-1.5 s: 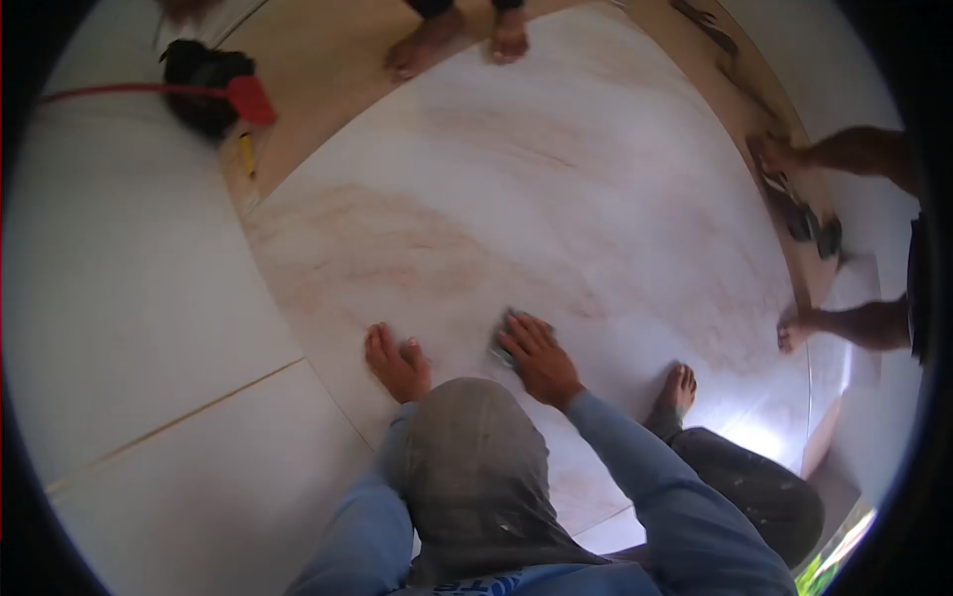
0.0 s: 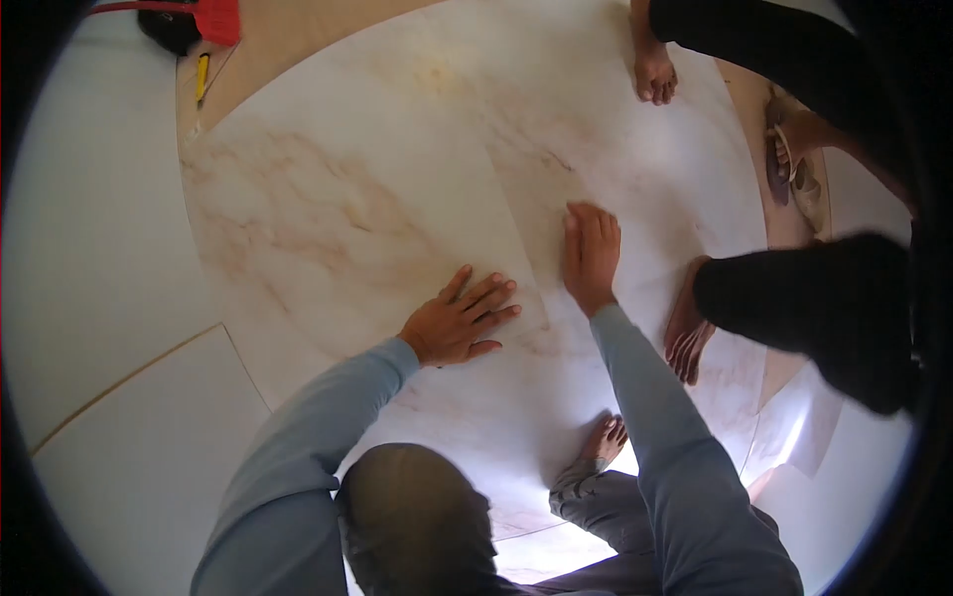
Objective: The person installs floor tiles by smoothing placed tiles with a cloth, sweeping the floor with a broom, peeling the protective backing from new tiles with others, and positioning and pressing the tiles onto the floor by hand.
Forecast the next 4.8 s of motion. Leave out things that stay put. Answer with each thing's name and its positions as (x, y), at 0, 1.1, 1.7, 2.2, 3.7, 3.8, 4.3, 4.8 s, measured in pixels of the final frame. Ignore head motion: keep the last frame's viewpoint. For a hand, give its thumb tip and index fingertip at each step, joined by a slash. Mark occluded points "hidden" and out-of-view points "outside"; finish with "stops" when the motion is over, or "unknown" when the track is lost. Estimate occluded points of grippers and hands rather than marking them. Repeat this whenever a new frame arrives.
small grey-blue cloth: hidden (471, 81) (443, 22) (410, 1) (204, 153) (206, 157) (209, 191) (246, 301)
left hand: (499, 344)/(514, 304) (494, 53)/(470, 28) (448, 2)/outside outside (182, 135)/(181, 145) (182, 140)/(182, 150) (192, 178)/(194, 183) (217, 286)/(226, 297)
right hand: (572, 222)/(571, 209) (546, 55)/(552, 41) (549, 52)/(555, 42) (550, 54)/(559, 42) (543, 50)/(560, 40) (549, 54)/(565, 44) (538, 35)/(557, 27) (548, 23)/(566, 18)

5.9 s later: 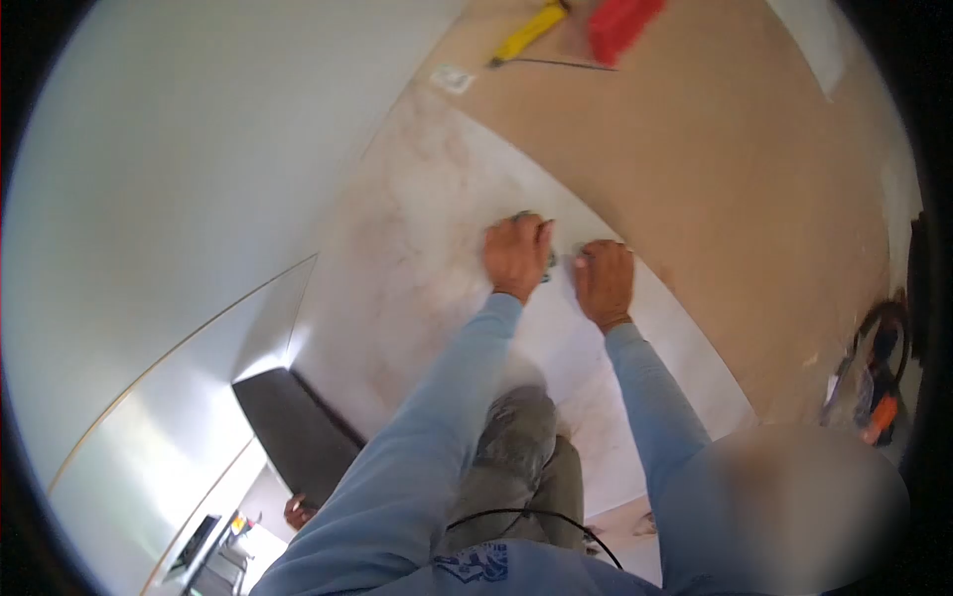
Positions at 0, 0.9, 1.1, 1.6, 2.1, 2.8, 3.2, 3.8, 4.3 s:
small grey-blue cloth: (543, 250) (518, 224) (535, 263) hidden hidden (537, 306) (458, 223) (374, 254) hidden
left hand: (549, 224)/(537, 223) (544, 224)/(533, 226) (521, 234)/(517, 229) (440, 371)/(412, 363) (441, 371)/(406, 361) (437, 372)/(402, 363) unknown
right hand: (576, 260)/(585, 250) (574, 264)/(582, 252) (573, 269)/(579, 256) (473, 284)/(460, 248) (372, 183)/(363, 147) (541, 322)/(535, 288) (461, 229)/(446, 191) (379, 257)/(356, 247) (324, 281)/(307, 272)

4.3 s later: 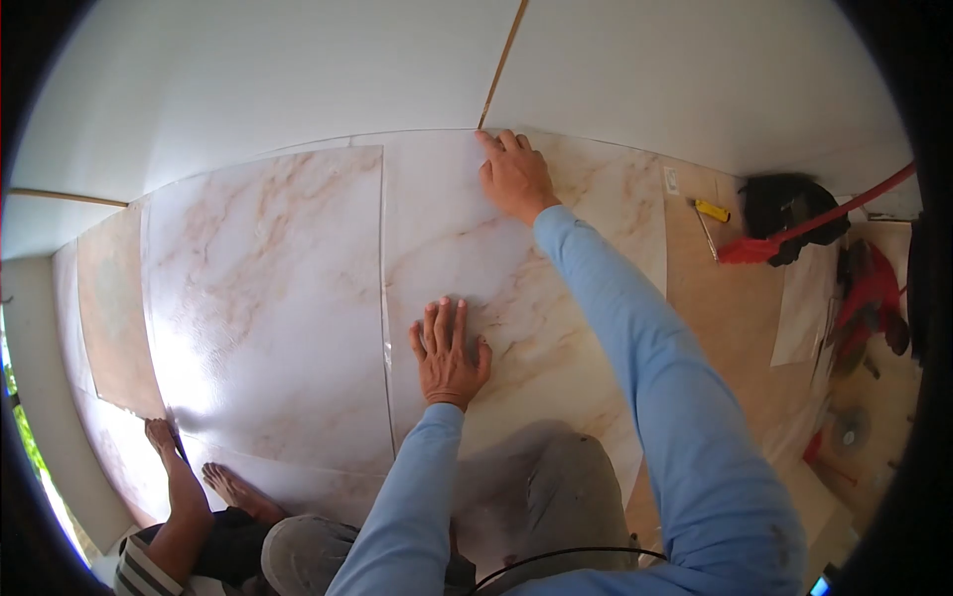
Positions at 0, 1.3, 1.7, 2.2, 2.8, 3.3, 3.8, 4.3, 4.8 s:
small grey-blue cloth: hidden (419, 150) (400, 171) (344, 149) (366, 147) (375, 145) (403, 141) (530, 228) (558, 340)
left hand: (479, 341)/(459, 303) (479, 343)/(459, 303) (481, 344)/(459, 305) (478, 343)/(457, 304) (478, 342)/(456, 305) (480, 342)/(459, 304) (482, 345)/(460, 304) (483, 344)/(460, 304) (477, 344)/(464, 326)
right hand: (489, 161)/(482, 136) (397, 173)/(391, 144) (409, 182)/(401, 157) (335, 156)/(323, 144) (345, 165)/(342, 144) (349, 167)/(349, 154) (376, 159)/(374, 145) (528, 246)/(522, 211) (555, 363)/(550, 330)

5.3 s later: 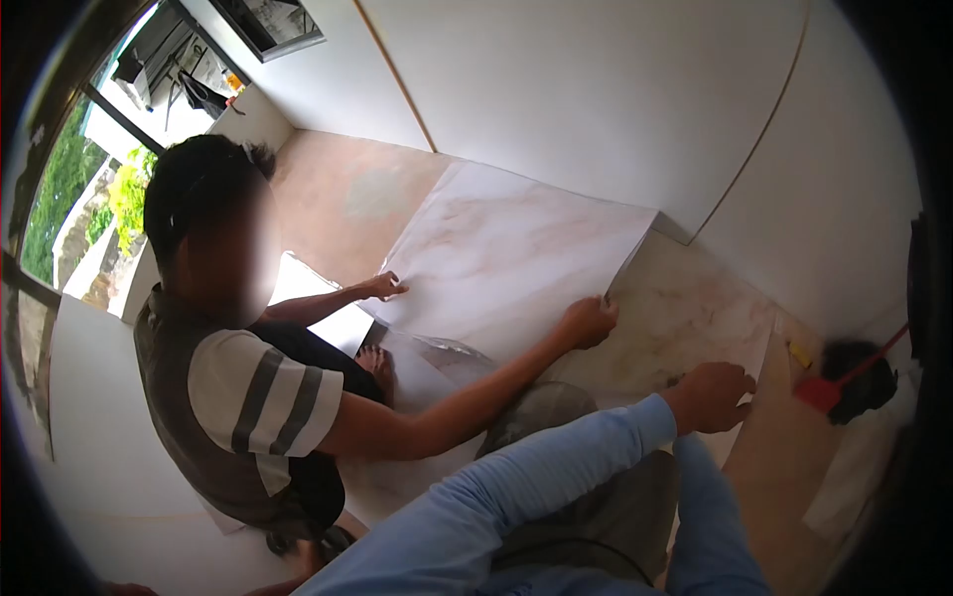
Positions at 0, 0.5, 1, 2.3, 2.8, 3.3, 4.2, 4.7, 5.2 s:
small grey-blue cloth: (675, 391) (666, 403) (665, 399) outside outside (199, 587) (133, 505) (129, 480) (107, 467)
left hand: (745, 408)/(745, 391) (725, 464)/(724, 444) (711, 527)/(713, 505) outside outside (212, 595)/outside (181, 589)/(192, 583) (163, 535)/(172, 532) (153, 530)/(162, 528)
right hand: (668, 407)/(673, 380) (666, 417)/(671, 391) (663, 417)/(671, 390) outside outside (188, 595)/(211, 582) (125, 510)/(140, 499) (121, 484)/(137, 477) (103, 470)/(112, 461)

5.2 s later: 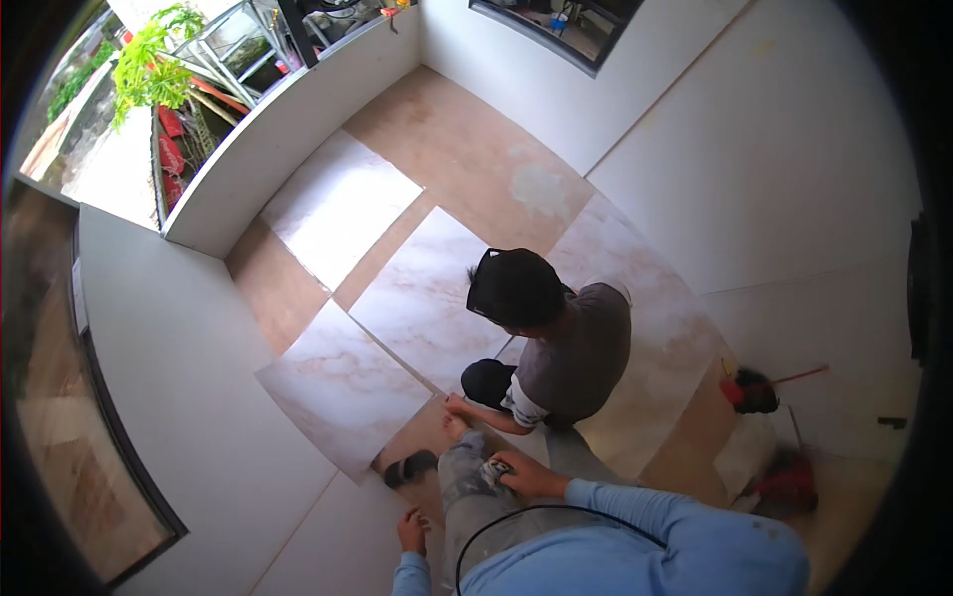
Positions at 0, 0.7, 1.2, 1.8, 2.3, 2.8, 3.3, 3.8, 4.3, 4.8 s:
small grey-blue cloth: (496, 472) (530, 486) (671, 463) (717, 431) (717, 468) (711, 476) (736, 456) (718, 427) (662, 461) (647, 540)
red plastic broom: (768, 383) (768, 383) (768, 383) (768, 383) (767, 384) (761, 390) (760, 407) (733, 339) (692, 255) (686, 258)
left hand: (417, 515)/(419, 507) (515, 468)/(520, 464) (674, 471)/(674, 457) (720, 424)/(716, 422) (715, 455)/(712, 458) (710, 465)/(707, 468) (739, 453)/(734, 445) (719, 422)/(717, 412) (659, 458)/(651, 450) (639, 534)/(631, 531)
right hand: (500, 479)/(489, 465) (551, 487)/(547, 471) (712, 445)/(713, 448) (774, 420)/(772, 424) (793, 385)/(793, 375) (792, 384)/(792, 383) (795, 417)/(797, 417) (793, 344)/(795, 342) (754, 261)/(755, 258) (751, 271)/(751, 272)

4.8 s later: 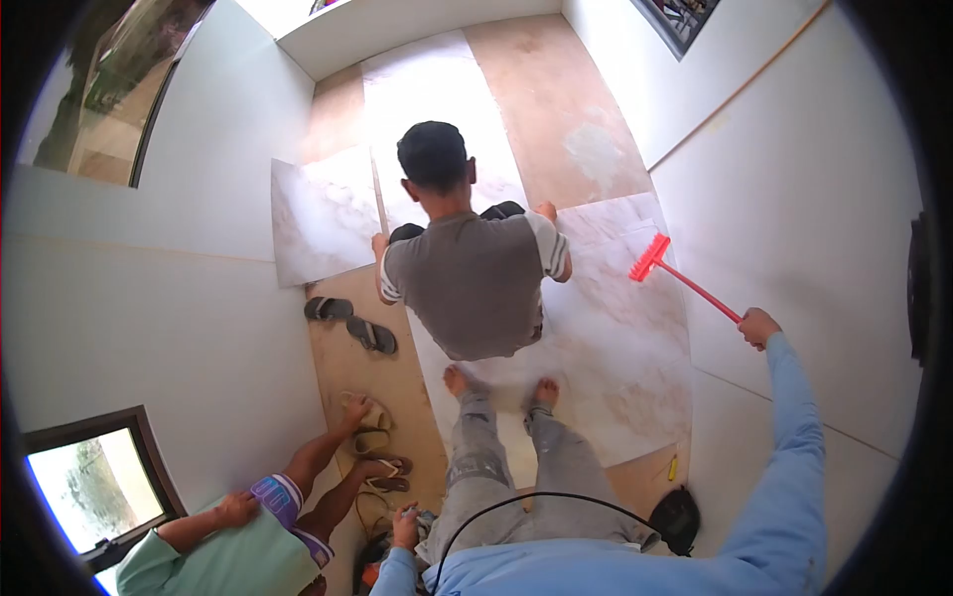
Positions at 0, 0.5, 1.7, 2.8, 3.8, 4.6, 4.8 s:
small grey-blue cloth: (417, 524) (325, 472) hidden (220, 178) (227, 152) (242, 97) (307, 48)
red plastic broom: (689, 285) (653, 278) (592, 141) (479, 31) (453, 15) (507, 107) (456, 50)
left hand: (415, 511)/(414, 501) (323, 465)/(322, 455) (236, 381)/(238, 376) (223, 172)/(231, 171) (229, 148)/(238, 147) (245, 92)/(253, 91) (312, 42)/(319, 43)
right hand: (746, 328)/(746, 332) (722, 325)/(725, 318) (613, 118)/(621, 128) (483, 26)/(480, 26) (448, 2)/(445, 2) (478, 108)/(478, 108) (419, 46)/(423, 50)

